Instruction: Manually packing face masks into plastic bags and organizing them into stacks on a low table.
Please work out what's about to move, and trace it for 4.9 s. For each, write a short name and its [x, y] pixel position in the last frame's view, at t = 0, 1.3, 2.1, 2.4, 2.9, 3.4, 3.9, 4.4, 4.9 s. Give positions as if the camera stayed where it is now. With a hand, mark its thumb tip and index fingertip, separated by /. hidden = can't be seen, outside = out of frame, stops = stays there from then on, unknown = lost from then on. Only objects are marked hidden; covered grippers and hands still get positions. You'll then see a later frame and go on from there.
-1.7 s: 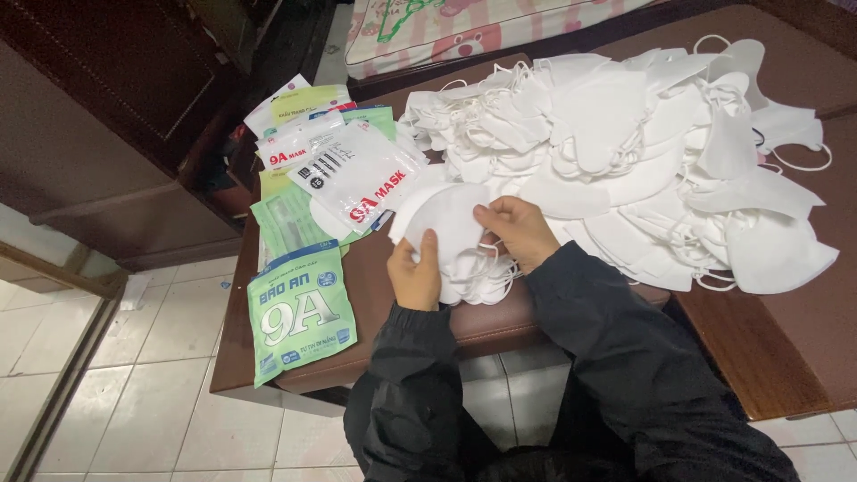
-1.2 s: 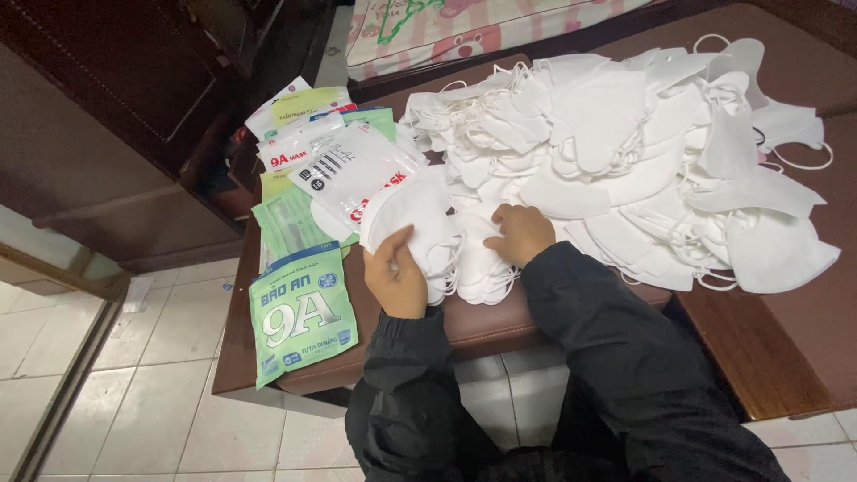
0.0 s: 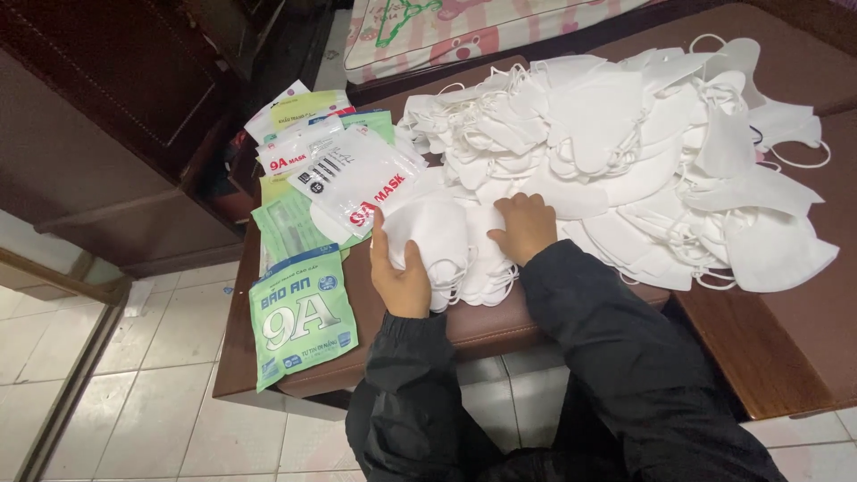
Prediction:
stack of white face masks: [426, 241] [413, 244] [403, 241] [438, 244] [405, 241] [401, 241] [426, 242] [423, 234] [401, 236]
white face mask: hidden [485, 248] [484, 208] [457, 244] hidden hidden hidden hidden hidden
white face mask: hidden hidden hidden hidden [483, 247] [490, 249] [498, 208] hidden hidden
white face mask: hidden hidden hidden hidden hidden [484, 287] [484, 287] [484, 287] [477, 257]
left hand: [407, 245]/[372, 212] [392, 231]/[393, 231] [385, 234]/[373, 231] [409, 234]/[427, 244] [377, 232]/[388, 237] [374, 233]/[382, 240] [400, 235]/[411, 241] [400, 230]/[404, 234] [372, 233]/[375, 233]
right hand: [494, 232]/[499, 206] [493, 225]/[504, 198] [518, 184]/[521, 177] [485, 215]/[488, 200] [489, 230]/[506, 202] [508, 220]/[529, 173] [533, 176]/[538, 168] [495, 200]/[500, 196] [491, 232]/[497, 226]

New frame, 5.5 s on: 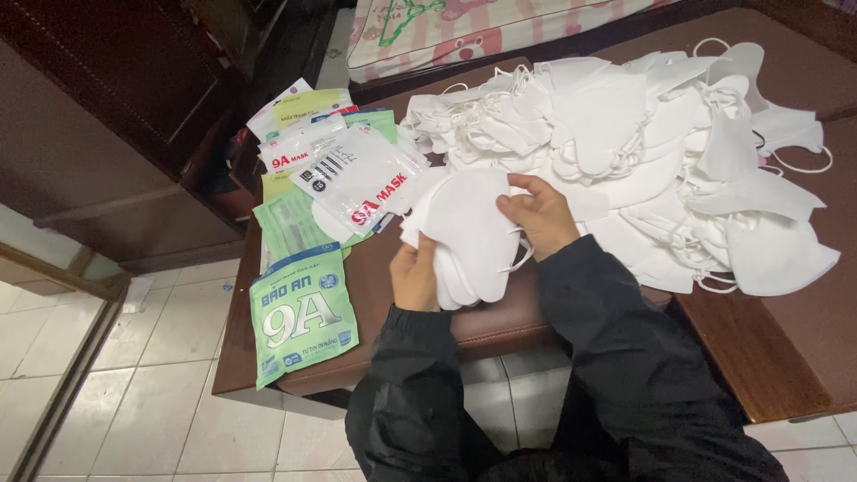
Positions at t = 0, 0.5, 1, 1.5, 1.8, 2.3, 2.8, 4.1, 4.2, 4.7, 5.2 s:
stack of white face masks: [449, 248] [456, 252] [443, 243] [463, 246] [483, 244] [476, 237] [458, 228] [426, 244] [427, 243] [422, 244] [421, 236]
white face mask: [474, 228] [465, 239] [509, 189] hidden hidden hidden hidden hidden hidden hidden hidden
white face mask: hidden hidden hidden hidden [569, 188] [557, 172] hidden hidden hidden hidden hidden
white face mask: hidden hidden hidden hidden hidden hidden hidden [492, 237] [492, 234] [480, 213] hidden
left hand: [422, 232]/[433, 237] [431, 235]/[441, 236] [416, 232]/[425, 235] [449, 229]/[440, 233] [469, 217]/[456, 221] [462, 219]/[419, 214] [415, 205]/[429, 219] [405, 244]/[412, 219] [406, 245]/[407, 217] [408, 241]/[420, 228] [404, 232]/[403, 230]
right hand: [496, 200]/[505, 181] [492, 209]/[501, 205] [538, 173]/[544, 173] [554, 164]/[564, 151] [596, 167]/[597, 156] [579, 155]/[578, 149] [475, 262]/[469, 255] [499, 238]/[507, 204] [500, 239]/[507, 210] [502, 201]/[507, 183] [491, 227]/[495, 201]

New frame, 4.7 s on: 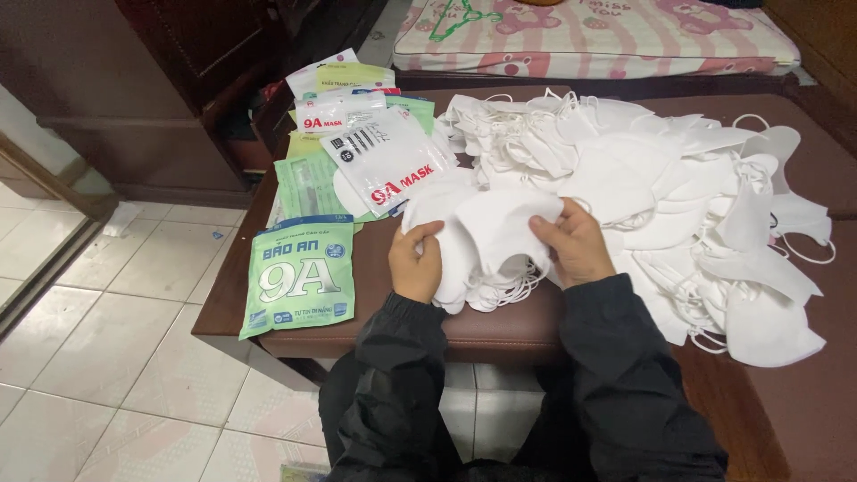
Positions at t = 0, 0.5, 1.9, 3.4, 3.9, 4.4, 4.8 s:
stack of white face masks: [439, 241] [440, 233] [449, 237] [437, 230] [471, 241] [419, 225] [422, 226]
white face mask: hidden [502, 252] [518, 209] hidden hidden hidden hidden
white face mask: hidden hidden hidden [515, 220] [482, 236] hidden hidden
left hand: [426, 235]/[441, 226] [426, 225]/[423, 223] [436, 228]/[437, 230] [426, 221]/[417, 217] [456, 223]/[447, 229] [403, 218]/[387, 220] [413, 216]/[396, 216]
right hand: [529, 219]/[537, 204] [507, 242]/[516, 218] [534, 208]/[540, 198] [542, 208]/[559, 190] [510, 223]/[526, 196] [513, 240]/[528, 219] [508, 253]/[521, 227]

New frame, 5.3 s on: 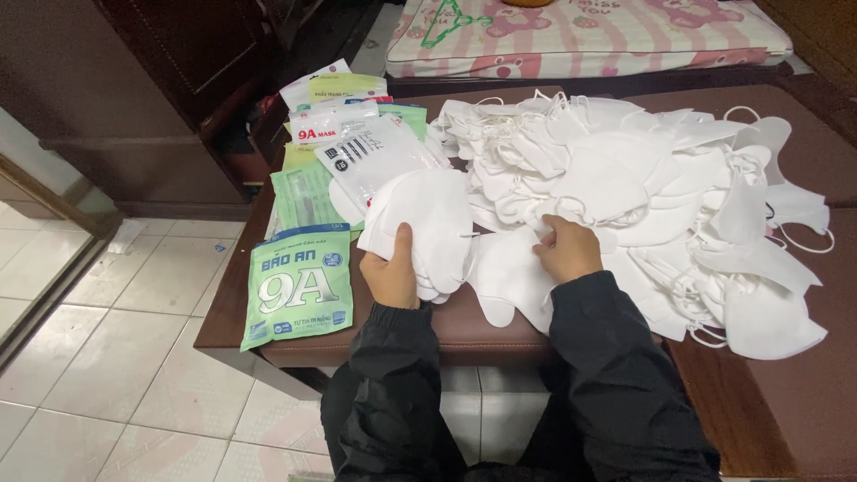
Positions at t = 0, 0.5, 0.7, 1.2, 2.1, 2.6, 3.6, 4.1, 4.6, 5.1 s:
stack of white face masks: [420, 230] [420, 231] [421, 230] [418, 230] [458, 246] [452, 245] [423, 231] [422, 231] [438, 242] [417, 233]
white face mask: [514, 270] [513, 279] [513, 278] [517, 251] [488, 242] [510, 229] hidden hidden hidden hidden
white face mask: hidden hidden hidden hidden hidden hidden [511, 274] [516, 269] [495, 227] hidden
left hand: [411, 223]/[397, 223] [411, 224]/[397, 224] [412, 226]/[397, 225] [409, 226]/[393, 224] [452, 227]/[445, 223] [448, 229]/[439, 226] [415, 220]/[393, 220] [414, 223]/[392, 221] [436, 226]/[422, 226] [411, 225]/[389, 226]
right hand: [540, 247]/[547, 221] [555, 218]/[550, 214] [519, 262]/[531, 233] [538, 221]/[547, 216] [527, 213]/[525, 214] [569, 203]/[566, 202] [511, 262]/[523, 227] [533, 233]/[533, 208] [530, 215]/[548, 189] [511, 233]/[517, 217]

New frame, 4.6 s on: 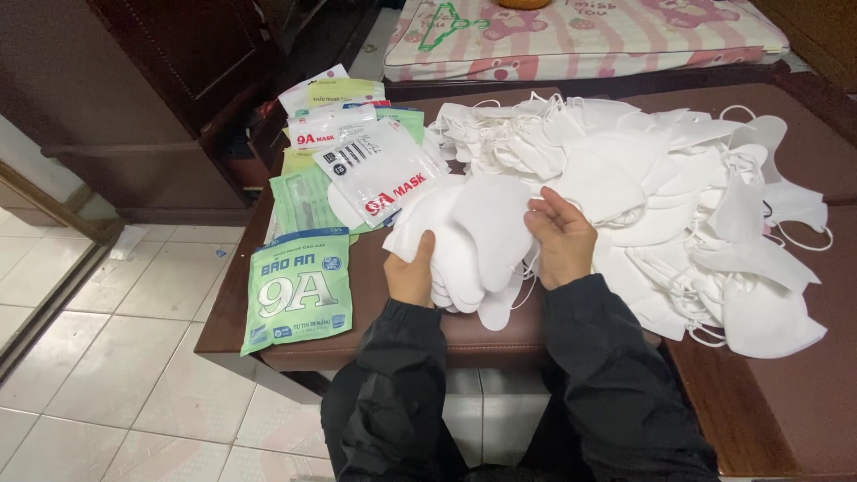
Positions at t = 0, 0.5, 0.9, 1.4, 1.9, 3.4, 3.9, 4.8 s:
stack of white face masks: [437, 244] [416, 235] [409, 233] [437, 242] [482, 252] [489, 241] [498, 238] [511, 232]
white face mask: [497, 305] [497, 305] [490, 279] [501, 233] hidden hidden hidden hidden
white face mask: hidden hidden hidden hidden hidden [515, 204] [498, 222] hidden
left hand: [434, 228]/[420, 228] [409, 227]/[388, 229] [399, 225]/[378, 227] [432, 225]/[418, 227] [476, 231]/[462, 230] [472, 204]/[465, 209] [502, 221]/[449, 187] [496, 193]/[497, 186]
right hand: [527, 215]/[545, 190] [509, 234]/[515, 218] [499, 265]/[512, 238] [522, 223]/[530, 205] [555, 207]/[567, 193] [550, 183]/[554, 176] [572, 171]/[574, 173] [640, 149]/[646, 143]

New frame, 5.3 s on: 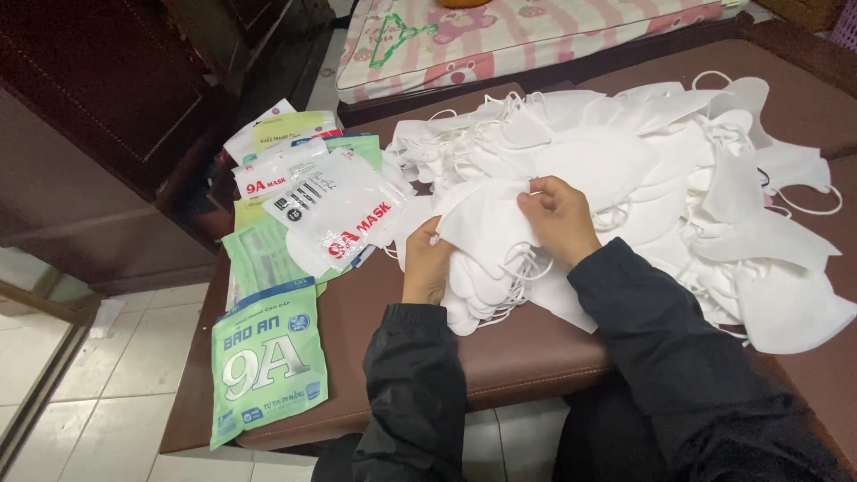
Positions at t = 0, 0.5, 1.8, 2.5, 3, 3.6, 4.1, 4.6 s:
stack of white face masks: [475, 270] [473, 259] [479, 251] [480, 259] [483, 250] [473, 252] [472, 235] [412, 215]
white face mask: hidden hidden [573, 150] [485, 241] hidden hidden hidden hidden
white face mask: hidden hidden hidden hidden [593, 173] [528, 195] [475, 222] hidden
left hand: [463, 218]/[461, 215] [447, 221]/[425, 185] [458, 219]/[451, 214] [469, 212]/[466, 221] [460, 212]/[454, 214] [450, 213]/[448, 213] [473, 217]/[450, 212] [396, 213]/[409, 197]
right hand: [522, 199]/[524, 192] [563, 166]/[561, 169] [593, 139]/[598, 139] [502, 212]/[504, 204] [606, 174]/[632, 144] [553, 162]/[560, 152] [535, 176]/[537, 156] [490, 243]/[515, 183]

